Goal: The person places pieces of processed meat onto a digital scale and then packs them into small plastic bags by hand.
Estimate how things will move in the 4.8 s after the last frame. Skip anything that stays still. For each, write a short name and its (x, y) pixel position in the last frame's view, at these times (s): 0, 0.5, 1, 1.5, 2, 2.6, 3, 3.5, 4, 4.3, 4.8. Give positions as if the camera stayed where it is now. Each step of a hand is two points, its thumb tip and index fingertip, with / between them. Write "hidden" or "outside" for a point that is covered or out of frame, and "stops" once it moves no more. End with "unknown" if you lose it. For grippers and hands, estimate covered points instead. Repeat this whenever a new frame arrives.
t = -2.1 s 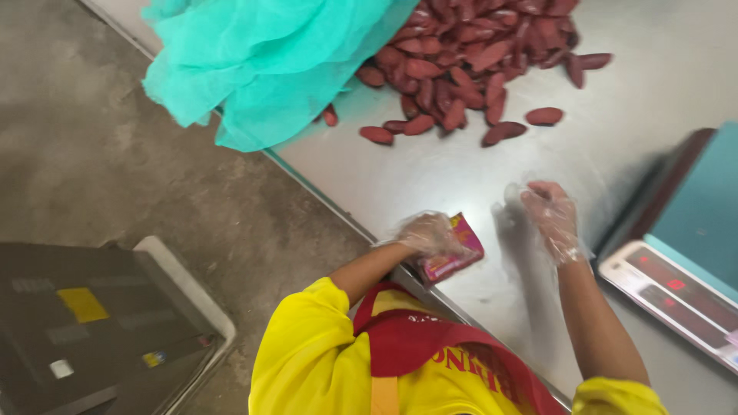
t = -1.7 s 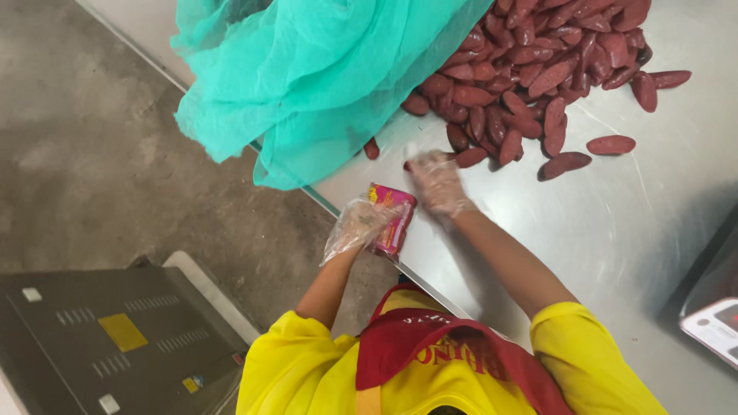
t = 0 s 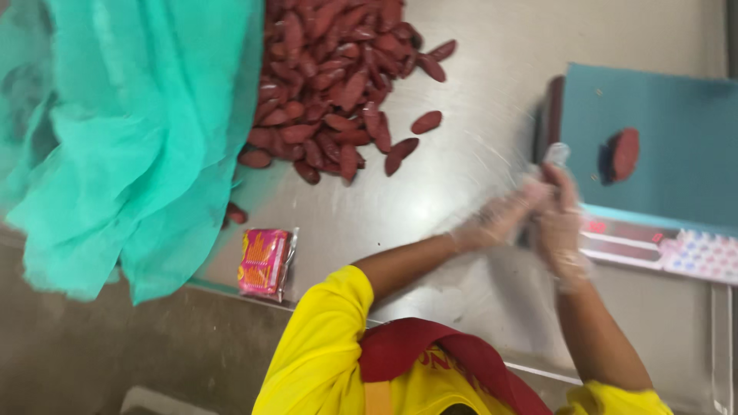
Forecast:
green mesh net: (138, 138) (138, 138) (138, 138) (138, 138) (138, 138) (101, 150) (106, 134) (86, 138) (89, 133) (78, 135) (151, 76)
left hand: (519, 196)/(533, 192) (363, 180)/(360, 165) (353, 175)/(357, 141) (330, 176)/(326, 171) (311, 158)/(306, 158) (207, 121)/(203, 116) (295, 137)/(271, 96) (246, 91)/(222, 66) (290, 84)/(277, 63) (248, 100)/(234, 87) (265, 121)/(259, 105)

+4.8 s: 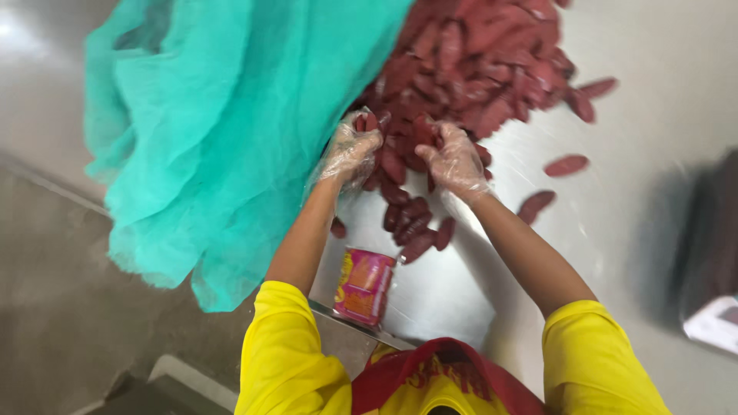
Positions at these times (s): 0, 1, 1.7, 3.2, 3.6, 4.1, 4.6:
bunch of red meat slices: (401, 127) (717, 195) stops
red meat slice: hidden outside outside (576, 279) (522, 209) (499, 169) (499, 169)
left hand: (383, 137)/(377, 117) (611, 134)/(605, 124) (515, 282)/(503, 308) (520, 301)/(521, 255) (475, 209)/(480, 184) (485, 240)/(477, 253) (498, 259)/(488, 276)
right hand: (426, 149)/(433, 125) outside (715, 251)/outside outside outside outside (720, 342)/(729, 346)

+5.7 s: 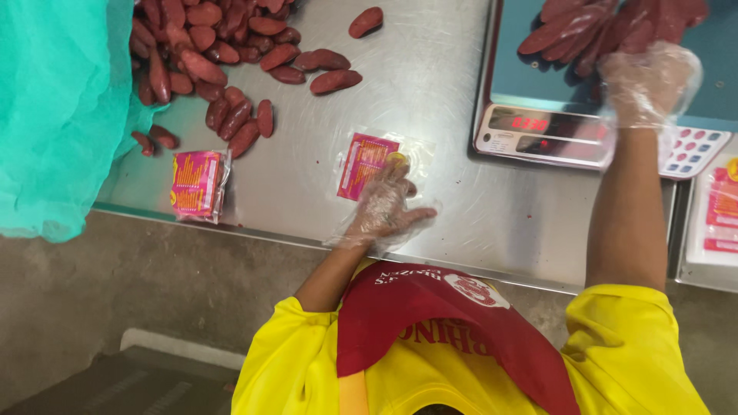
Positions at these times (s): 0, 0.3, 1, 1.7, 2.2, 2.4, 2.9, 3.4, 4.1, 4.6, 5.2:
clear plastic bag with pink label: (378, 168) (376, 162) (380, 163) (382, 162) (405, 161) (398, 155) (390, 176) (398, 174) (394, 176) stops
left hand: (422, 196)/(404, 198) (421, 180)/(417, 144) (442, 174)/(440, 147) (438, 181)/(424, 147) (429, 190)/(439, 162) (427, 198)/(437, 171) (426, 190)/(432, 163) (434, 201)/(437, 162) (428, 197)/(432, 167) (428, 203)/(432, 173) (441, 206)/(429, 164)
right hand: (630, 58)/(639, 47) (602, 114)/(609, 107) (456, 187)/(444, 172) (494, 199)/(498, 189) (428, 211)/(419, 204) (416, 209)/(409, 185) (426, 214)/(417, 199) (478, 199)/(485, 191) (432, 212)/(429, 194) (416, 212)/(420, 203) (572, 58)/(592, 44)

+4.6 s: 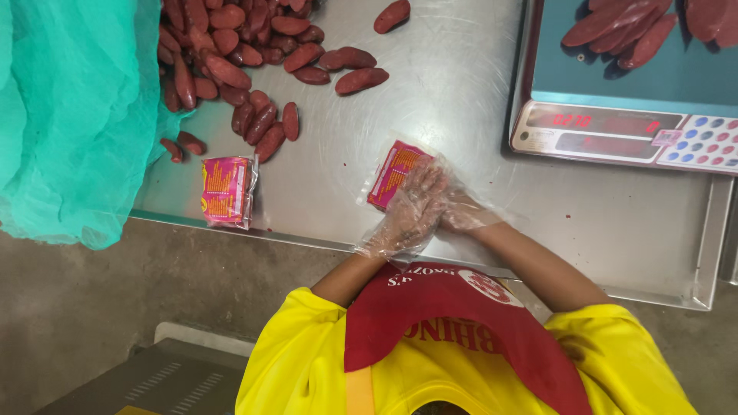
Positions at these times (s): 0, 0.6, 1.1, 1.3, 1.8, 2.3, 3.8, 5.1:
left hand: (441, 202)/(444, 171) (455, 205)/(442, 163) (445, 198)/(451, 166) (453, 206)/(464, 177) (427, 197)/(432, 169) (430, 194)/(434, 162) (447, 207)/(435, 170) (450, 203)/(435, 169)
right hand: (430, 211)/(434, 202) (585, 47)/(607, 32) (467, 219)/(466, 200) (439, 209)/(435, 190) (541, 125)/(533, 113) (593, 116)/(606, 95) unknown

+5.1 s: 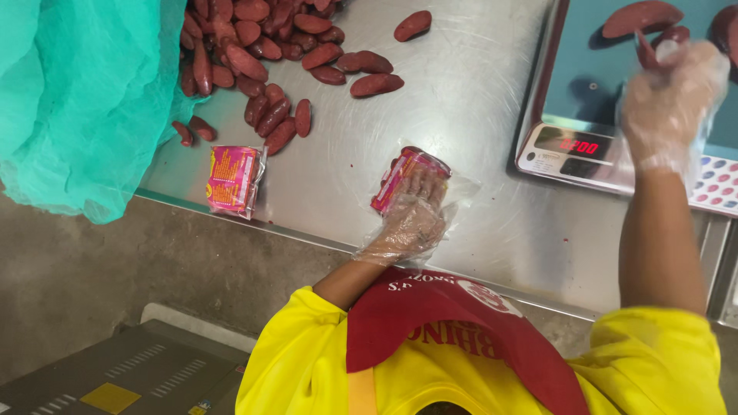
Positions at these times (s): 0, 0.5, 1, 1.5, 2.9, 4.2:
bunch of red meat slices: (663, 40) (668, 43) (668, 43) (668, 43) (574, 48) (416, 176)
right hand: (651, 81)/(664, 60) (452, 224)/(450, 200) (571, 131)/(543, 138) unknown

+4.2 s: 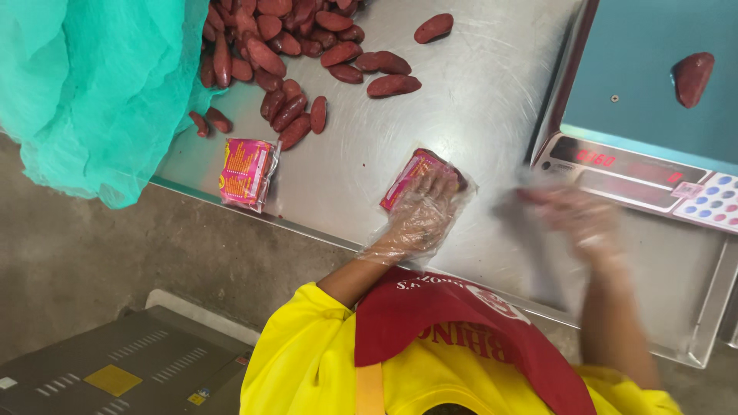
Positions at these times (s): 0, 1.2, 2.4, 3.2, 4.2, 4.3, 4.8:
clear plastic bag with pink label: (423, 184) (419, 188) (419, 180) (425, 186) (453, 229) (460, 237) (455, 211)
bunch of red meat slices: (427, 181) (424, 183) (421, 179) (427, 185) (452, 224) (460, 230) (455, 211)
left hand: (452, 210)/(451, 176) (445, 214)/(443, 172) (451, 218)/(436, 171) (460, 217)/(465, 182) (398, 209)/(427, 180) (410, 249)/(455, 199) (447, 231)/(452, 192)
right hand: (585, 235)/(560, 197) (684, 164)/(685, 168) (577, 110)/(615, 93) (445, 201)/(434, 196) (485, 268)/(504, 271) (487, 247)/(497, 242) (450, 232)/(457, 191)

